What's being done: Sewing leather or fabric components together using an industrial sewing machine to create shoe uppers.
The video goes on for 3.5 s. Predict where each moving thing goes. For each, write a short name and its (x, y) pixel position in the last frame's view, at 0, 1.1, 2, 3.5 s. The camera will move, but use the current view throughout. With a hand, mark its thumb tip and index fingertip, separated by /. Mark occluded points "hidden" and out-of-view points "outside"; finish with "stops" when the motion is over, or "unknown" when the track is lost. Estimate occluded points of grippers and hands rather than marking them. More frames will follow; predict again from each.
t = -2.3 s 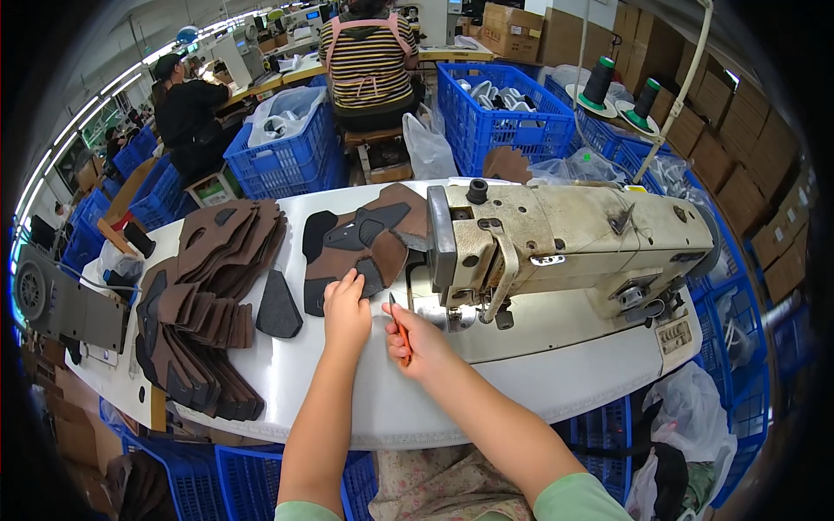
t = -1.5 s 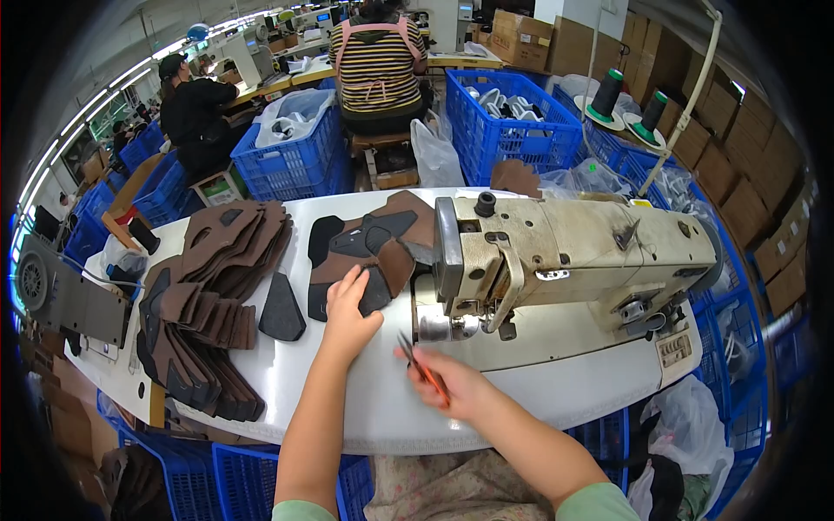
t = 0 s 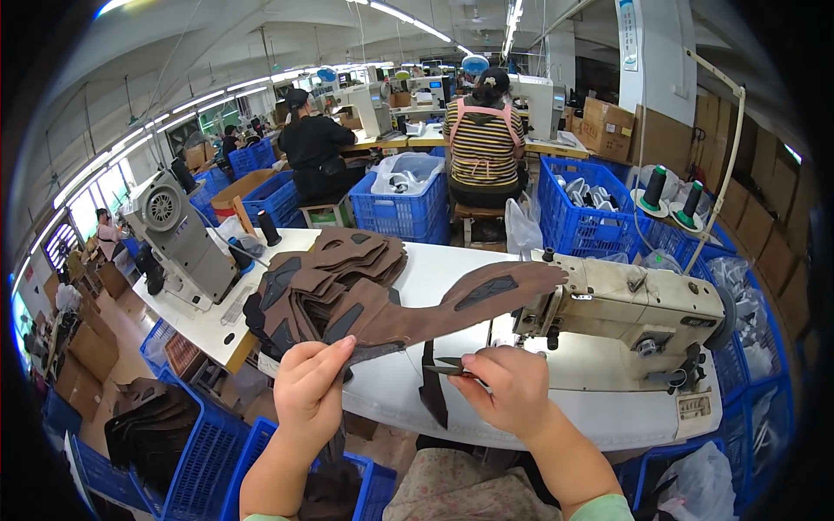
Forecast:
brown and black shoe upper: (397, 319) (342, 316) (339, 322) (376, 319)
orange thread snips: (456, 369) (387, 473) (405, 479) (439, 496)
left hand: (338, 370)/(352, 342) (313, 269)/(316, 238) (307, 271)/(308, 242) (349, 261)/(351, 229)
right hand: (451, 376)/(464, 360) (412, 468)/(405, 453) (392, 493)/(382, 460) (476, 492)/(473, 471)

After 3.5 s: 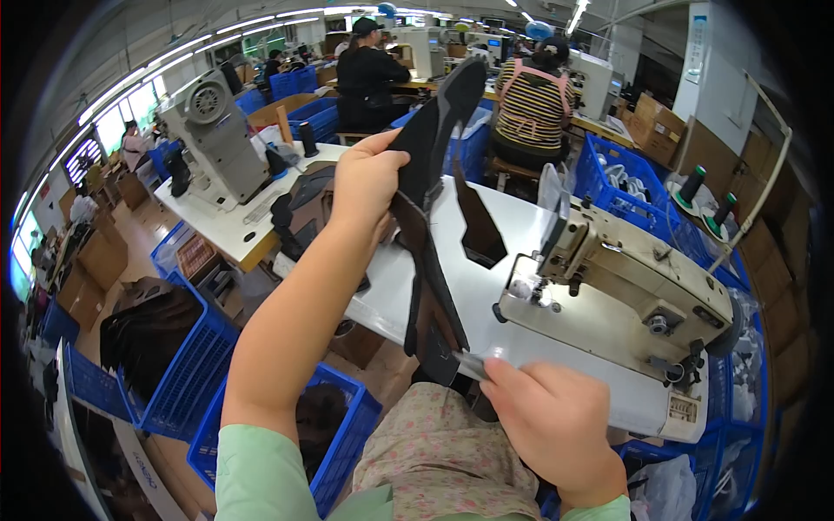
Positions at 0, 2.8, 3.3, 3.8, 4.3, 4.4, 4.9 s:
brown and black shoe upper: (420, 215) hidden (462, 370) (509, 416) (525, 389) (529, 388) (526, 399)
orange thread snips: (477, 367) (682, 410) stops
black fabric panel: hidden hidden (580, 423) (585, 396) (607, 390) stops
right hand: (490, 402)/(496, 372) (615, 477)/(639, 472) (578, 450)/(600, 439) (574, 433)/(582, 422) (610, 418)/(614, 409) stops

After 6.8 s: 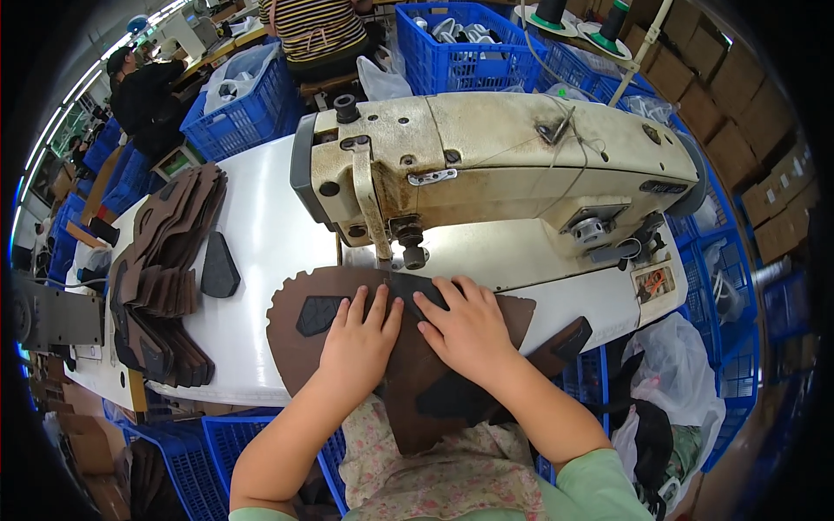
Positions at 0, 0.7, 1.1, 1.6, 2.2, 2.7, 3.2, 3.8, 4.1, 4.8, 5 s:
brown and black shoe upper: (420, 365) (412, 354) (414, 353) (411, 353) (411, 351) (406, 343) (400, 338) (378, 325) (375, 320) (385, 316) (385, 313)
black fabric panel: (420, 290) (417, 282) (415, 277) (416, 272) (417, 275) (425, 278) (421, 276) (415, 270) (411, 265) (416, 265) (415, 259)
left hand: (381, 337)/(397, 299) (374, 317)/(392, 277) (371, 320)/(395, 278) (366, 319)/(394, 276) (364, 316)/(389, 277) (355, 308)/(376, 282) (350, 287)/(375, 271) (353, 253)/(364, 243) (361, 251)/(356, 243) (334, 291)/(371, 279) (335, 285)/(370, 270)

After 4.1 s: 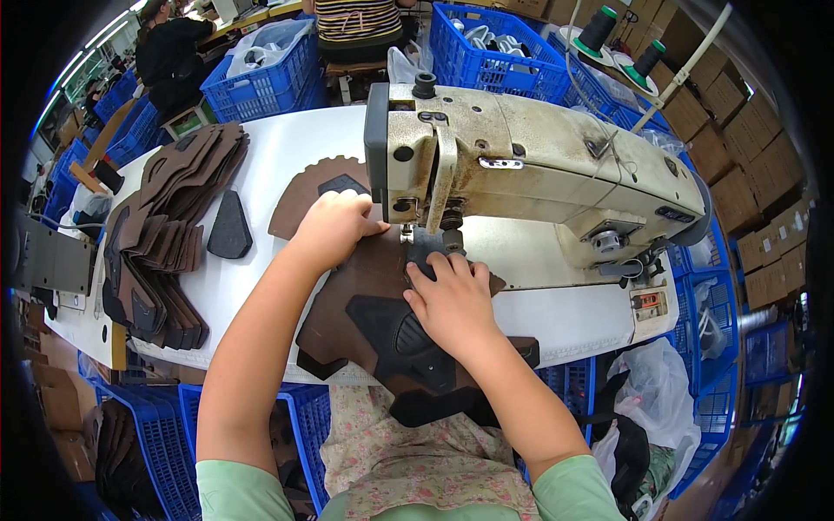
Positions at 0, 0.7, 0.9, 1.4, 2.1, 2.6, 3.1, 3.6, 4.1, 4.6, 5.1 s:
brown and black shoe upper: (386, 302) (398, 299) (397, 296) (399, 278) (393, 288) (393, 288) (391, 279) (399, 278) (359, 272) stops
black fabric panel: (430, 253) (435, 253) (434, 248) (441, 236) (448, 238) (449, 238) (450, 234) stops
left hand: (381, 232)/(375, 224) (350, 268)/(388, 260) (350, 262)/(388, 252) (358, 246)/(391, 238) (383, 252)/(386, 235) (386, 246)/(387, 235) (385, 226)/(387, 218) (382, 261)/(377, 239) (417, 295)/(421, 262) (398, 298)/(415, 280) (396, 299)/(415, 285)
right hand: (412, 294)/(415, 268) (428, 288)/(428, 270) (428, 281)/(428, 263) (427, 263)/(423, 249) (426, 281)/(423, 261) (426, 281)/(421, 258) (424, 269)/(429, 263) (424, 269)/(430, 260) (436, 261)/(424, 248) (440, 266)/(419, 252) (436, 272)/(421, 254)

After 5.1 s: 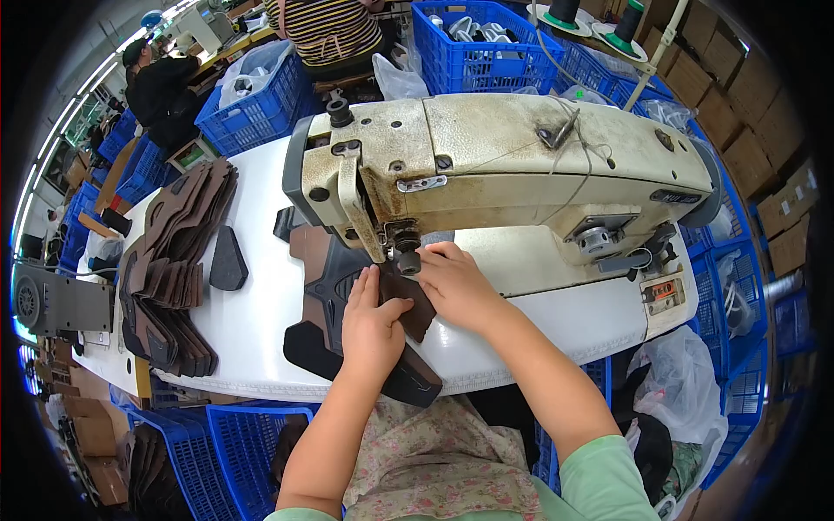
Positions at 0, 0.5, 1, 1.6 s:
brown and black shoe upper: (341, 293) (337, 287) (335, 272) (331, 265)
left hand: (386, 316)/(404, 300) (387, 310)/(404, 296) (377, 293)/(397, 282) (378, 289)/(398, 280)
right hand: (425, 284)/(408, 268) (425, 285)/(413, 266) (416, 274)/(404, 253) (445, 237)/(447, 218)

